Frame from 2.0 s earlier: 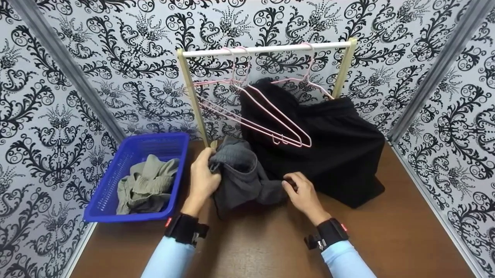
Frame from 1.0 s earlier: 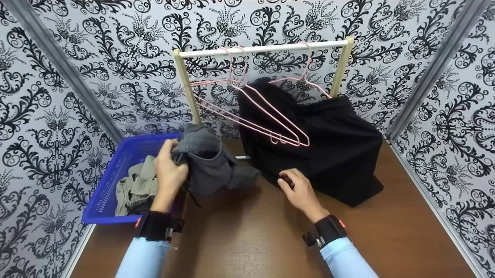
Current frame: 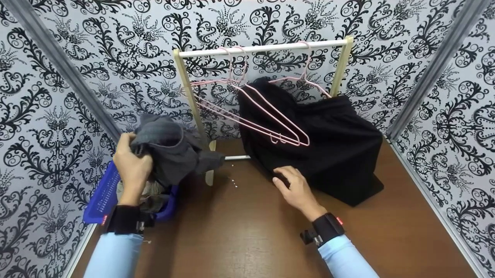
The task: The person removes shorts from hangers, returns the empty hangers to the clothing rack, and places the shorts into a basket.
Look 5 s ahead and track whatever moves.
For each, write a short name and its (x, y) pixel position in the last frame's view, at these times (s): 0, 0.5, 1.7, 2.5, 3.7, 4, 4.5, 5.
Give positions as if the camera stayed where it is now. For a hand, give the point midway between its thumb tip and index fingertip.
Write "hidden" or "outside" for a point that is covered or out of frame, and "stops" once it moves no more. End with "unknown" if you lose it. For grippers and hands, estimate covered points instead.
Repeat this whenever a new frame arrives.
dark gray shorts: (168, 152) (151, 156) (142, 169) (152, 177) (143, 181) (143, 178) (141, 187) (141, 187)
left hand: (143, 148) (122, 154) (122, 166) (150, 179) (160, 195) (163, 193) (178, 177) (195, 166)

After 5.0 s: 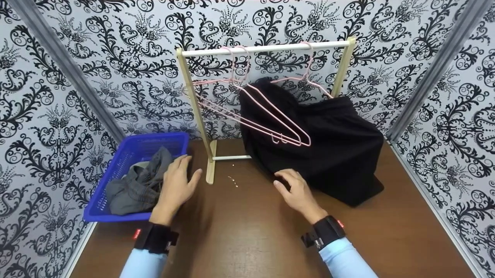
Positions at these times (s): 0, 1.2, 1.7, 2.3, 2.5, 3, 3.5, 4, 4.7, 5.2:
left hand: (196, 165) (226, 169) (235, 170) (249, 167) (251, 166) (258, 163) (262, 164) (268, 163) (270, 159) (271, 158)
right hand: (276, 180) (279, 178) (281, 176) (289, 171) (291, 170) (298, 164) (308, 157) (316, 150) (325, 137) (336, 125)

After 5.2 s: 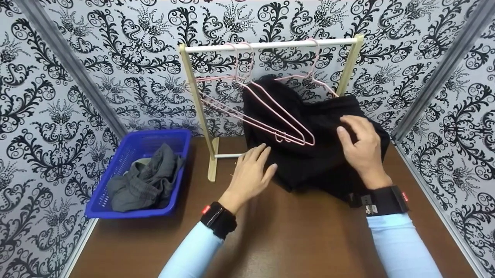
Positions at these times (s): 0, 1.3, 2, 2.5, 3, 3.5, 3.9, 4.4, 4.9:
pink wire hanger: (311, 77) (311, 77) (310, 77) (310, 77) (311, 75) (316, 72) (319, 69) (318, 73) (318, 81)
right hand: (342, 124) (359, 117) (360, 122) (364, 120) (365, 117) (369, 117) (372, 117) (372, 123) (369, 131)

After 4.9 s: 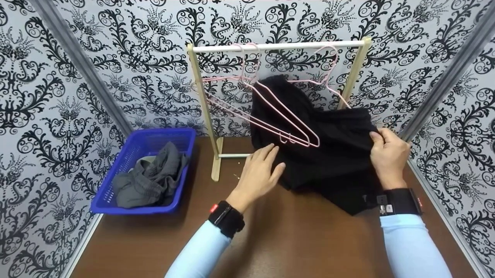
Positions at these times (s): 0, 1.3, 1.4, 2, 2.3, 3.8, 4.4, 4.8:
black shorts: (325, 150) (320, 164) (320, 165) (319, 171) (317, 173) (315, 180) (310, 183) (306, 185)
pink wire hanger: (324, 83) (321, 104) (321, 106) (319, 113) (316, 117) (299, 138) (292, 148) (285, 154)
left hand: (282, 157) (279, 159) (279, 160) (276, 161) (275, 162) (263, 168) (257, 170) (254, 170)
right hand: (375, 134) (367, 152) (366, 153) (362, 161) (359, 165) (343, 183) (336, 189) (332, 192)

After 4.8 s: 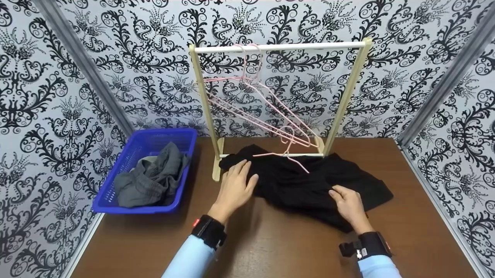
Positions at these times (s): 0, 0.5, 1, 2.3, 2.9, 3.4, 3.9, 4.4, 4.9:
black shorts: (307, 185) (303, 188) (301, 189) (297, 188) (295, 188) (295, 188) (294, 188) (294, 190) (294, 193)
pink wire hanger: (285, 154) (279, 161) (275, 164) (268, 165) (269, 167) (273, 165) (278, 163) (283, 165) (284, 170)
left hand: (255, 170) (250, 169) (245, 169) (231, 164) (224, 167) (222, 169) (221, 166) stops
right hand: (333, 192) (326, 198) (325, 199) (323, 193) (322, 194) (325, 192) (325, 190) (325, 196) (326, 205)

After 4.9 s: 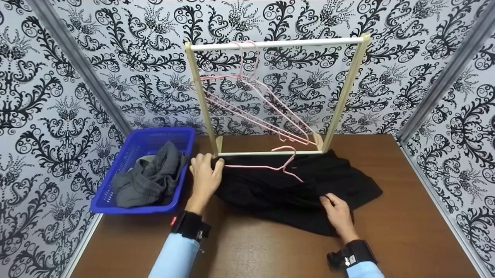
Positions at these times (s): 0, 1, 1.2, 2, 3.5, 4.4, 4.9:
left hand: (220, 163) (223, 162) (220, 164) (212, 163) (205, 159) (205, 162) (202, 168)

